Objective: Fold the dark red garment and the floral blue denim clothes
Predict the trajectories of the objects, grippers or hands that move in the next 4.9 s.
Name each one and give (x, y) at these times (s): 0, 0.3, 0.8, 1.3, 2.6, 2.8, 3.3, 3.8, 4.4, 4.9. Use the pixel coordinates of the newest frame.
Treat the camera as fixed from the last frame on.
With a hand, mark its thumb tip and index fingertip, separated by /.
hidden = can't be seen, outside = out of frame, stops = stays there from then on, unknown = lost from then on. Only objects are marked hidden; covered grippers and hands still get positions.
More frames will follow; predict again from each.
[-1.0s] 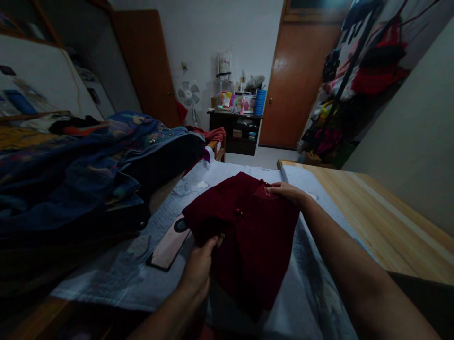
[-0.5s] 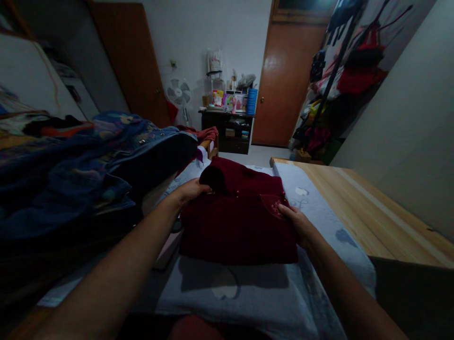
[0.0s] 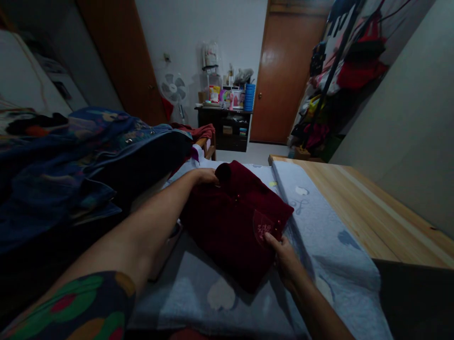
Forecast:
dark red garment: (238, 219) (238, 226) stops
left hand: (218, 188)/(222, 186) (215, 190)/(220, 185) (246, 209)/(247, 201) (243, 212)/(243, 202) (243, 208)/(244, 200) (238, 217)/(240, 215) (207, 257)/(202, 253) (219, 235)/(220, 232) (219, 226)/(220, 223) (216, 222)/(223, 217)

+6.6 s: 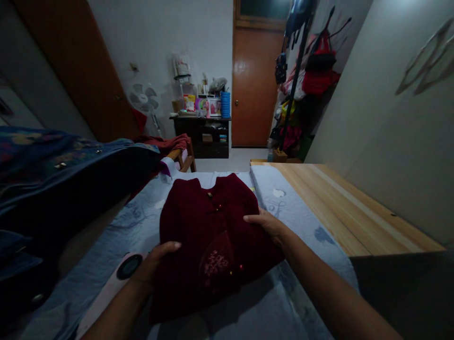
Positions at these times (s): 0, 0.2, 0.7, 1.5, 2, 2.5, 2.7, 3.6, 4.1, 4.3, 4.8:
dark red garment: (213, 241) (235, 212) (295, 170) (299, 173) (306, 171) stops
left hand: (186, 245)/(191, 235) (205, 214)/(210, 207) (275, 169)/(277, 164) (283, 170)/(274, 166) (295, 169)/(286, 166) unknown
right hand: (246, 221)/(240, 203) (267, 198)/(260, 184) (315, 168)/(311, 163) (314, 171)/(314, 168) (321, 174)/(322, 168) (324, 174)/(329, 168) (323, 174)/(328, 169) (302, 176)/(302, 173) (274, 194)/(273, 183) (246, 221)/(242, 207) (232, 230)/(232, 225)

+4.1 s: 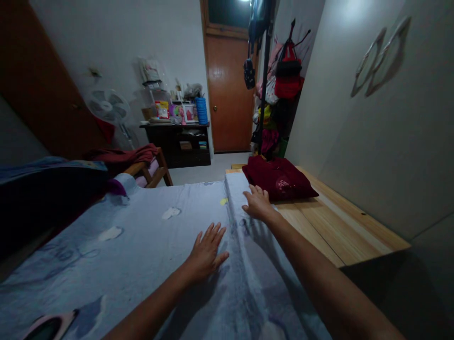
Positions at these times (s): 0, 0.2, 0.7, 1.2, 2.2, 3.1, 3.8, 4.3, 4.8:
floral blue denim jacket: (39, 167) (39, 167) (39, 167) (39, 167) (39, 167) (39, 167) (39, 167) hidden outside
left hand: (225, 253)/(225, 230) (189, 283)/(193, 256) (171, 298)/(173, 270) (168, 299)/(171, 272) (160, 307)/(167, 282) outside unknown
right hand: (244, 207)/(243, 194) (209, 246)/(207, 228) (195, 259)/(196, 250) (196, 259)/(197, 249) (195, 260)/(197, 251) (194, 260)/(198, 252) (149, 293)/(155, 275) stops

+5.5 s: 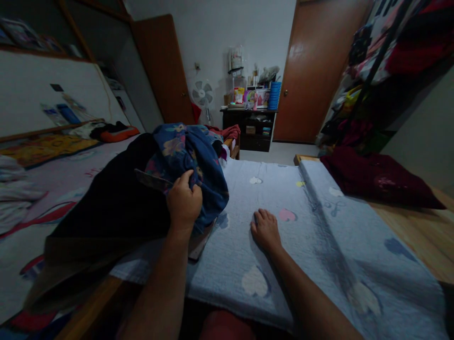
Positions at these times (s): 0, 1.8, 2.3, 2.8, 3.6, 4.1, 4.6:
floral blue denim jacket: (190, 172) (274, 207) (275, 208) (275, 207) (275, 208) (278, 210) (275, 207)
black garment: (113, 198) (150, 184) (151, 172) (152, 163) (159, 162) (156, 158) (158, 173)
left hand: (194, 184)/(193, 170) (236, 177)/(222, 158) unknown
right hand: (254, 223)/(254, 214) (281, 230)/(288, 225) (282, 231)/(290, 227) (282, 232)/(289, 227) (282, 234)/(288, 231) (282, 234)/(286, 232) (282, 231)/(287, 224)

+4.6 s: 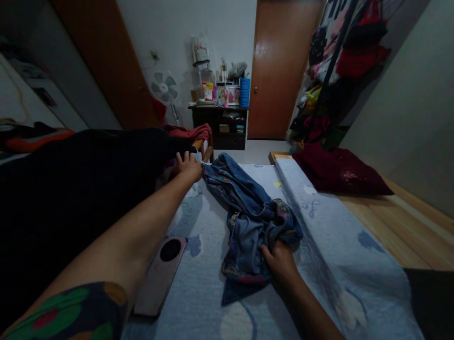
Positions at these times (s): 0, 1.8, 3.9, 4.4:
floral blue denim jacket: (254, 217) (264, 231) (235, 197) (240, 194)
left hand: (203, 170)/(203, 164) (246, 202)/(255, 187) (224, 211)/(214, 194) (191, 194)/(180, 182)
right hand: (264, 244)/(267, 234) (285, 261)/(297, 228) (268, 207)/(266, 203) (294, 172)/(297, 169)

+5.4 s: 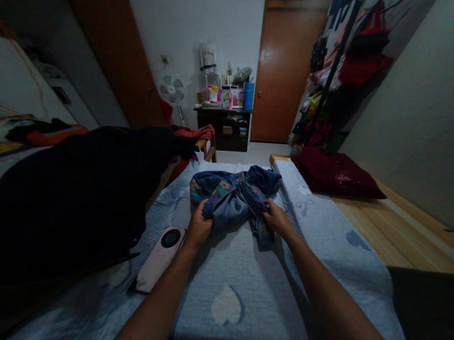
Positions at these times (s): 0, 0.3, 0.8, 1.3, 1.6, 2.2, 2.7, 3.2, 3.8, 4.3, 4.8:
floral blue denim jacket: (236, 196) (235, 201) (240, 220) (235, 224) (237, 225) (239, 222) (237, 219) (239, 212) (240, 213) (237, 211) (231, 221)
left hand: (214, 215)/(212, 197) (200, 202)/(193, 185) (218, 263)/(222, 237) (212, 200)/(212, 191) (218, 182)/(215, 175) (217, 173)/(213, 174) (215, 177)/(204, 168) (216, 238)/(215, 207) (242, 252)/(248, 243) (239, 250)/(255, 236) unknown
right hand: (264, 213)/(262, 204) (273, 201)/(274, 194) (278, 239)/(273, 240) (312, 210)/(311, 205) (255, 196)/(252, 196) (260, 186)/(255, 180) (257, 193)/(257, 181) (264, 223)/(266, 211) (266, 236)/(272, 221) (293, 201)/(286, 193) (270, 210)/(267, 205)

